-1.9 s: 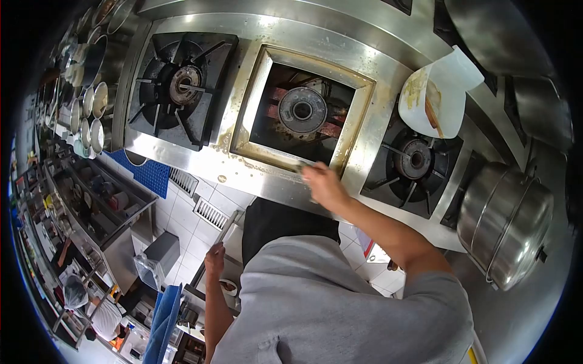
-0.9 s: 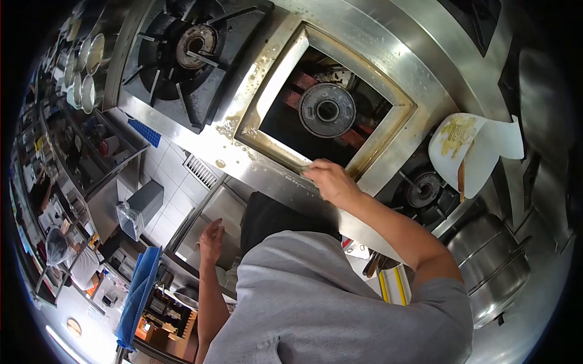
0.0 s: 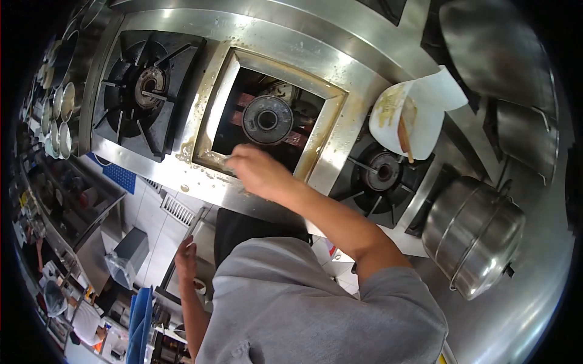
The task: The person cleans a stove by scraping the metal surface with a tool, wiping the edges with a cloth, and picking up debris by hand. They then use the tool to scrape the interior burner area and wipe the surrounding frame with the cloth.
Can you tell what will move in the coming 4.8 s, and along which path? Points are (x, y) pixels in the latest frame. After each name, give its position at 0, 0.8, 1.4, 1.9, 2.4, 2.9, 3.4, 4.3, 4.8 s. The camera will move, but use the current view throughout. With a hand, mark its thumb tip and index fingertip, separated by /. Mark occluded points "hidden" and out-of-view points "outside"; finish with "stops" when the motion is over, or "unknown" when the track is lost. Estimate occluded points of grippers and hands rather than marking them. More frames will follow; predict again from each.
small dirty cloth wad: (228, 164) (338, 128) (413, 112) stops
scraping knife with wooden handle: (402, 127) (348, 156) (303, 180) (282, 193) (281, 188) (278, 187) (281, 191) (265, 183) (263, 183)
left hand: (194, 245)/(191, 237) (208, 242)/(205, 234) (232, 204)/(208, 201) (233, 200)/(215, 202) stops
right hand: (245, 173)/(238, 169) (402, 139)/(401, 137) (336, 204)/(326, 188) (298, 207)/(292, 192) (299, 202)/(290, 188) (298, 199)/(287, 186) (301, 204)/(288, 191) (285, 198)/(274, 185) (283, 198)/(272, 186)

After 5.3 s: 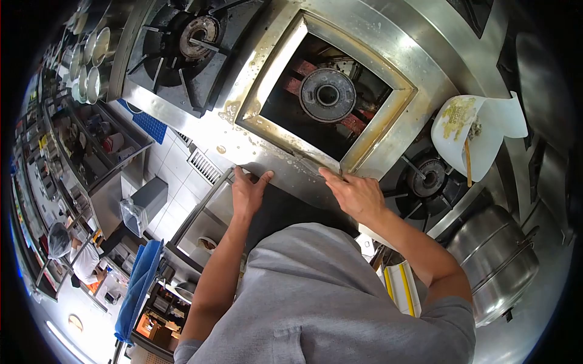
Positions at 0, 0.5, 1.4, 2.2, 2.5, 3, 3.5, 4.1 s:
scraping knife with wooden handle: (316, 165) (312, 162) (314, 163) (323, 167) (314, 161) (309, 157) (297, 159) (315, 169)
right hand: (330, 185)/(323, 169) (324, 182)/(317, 166) (324, 184)/(317, 168) (339, 186)/(329, 170) (331, 181)/(322, 167) (321, 178)/(313, 163) (314, 181)/(306, 164) (331, 186)/(323, 173)

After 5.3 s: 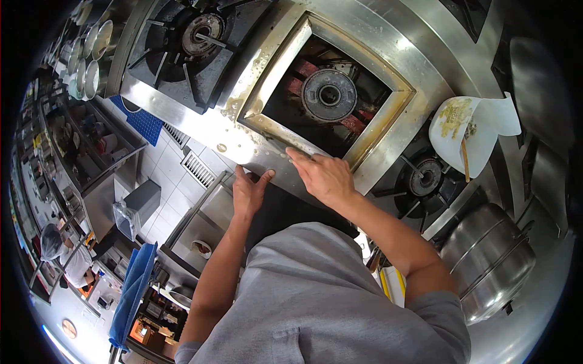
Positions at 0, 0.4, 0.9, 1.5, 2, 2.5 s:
scraping knife with wooden handle: (284, 147) (326, 167) (321, 162) (296, 144) (301, 145) hidden
left hand: (271, 172)/(250, 170) (273, 172)/(250, 170) (274, 172)/(251, 169) (273, 172)/(250, 169) (256, 188)/(237, 176) (233, 219)/(225, 216)
right hand: (303, 166)/(295, 152) (339, 184)/(331, 171) (335, 180)/(325, 165) (312, 163)/(307, 148) (315, 166)/(315, 154) (340, 207)/(338, 192)

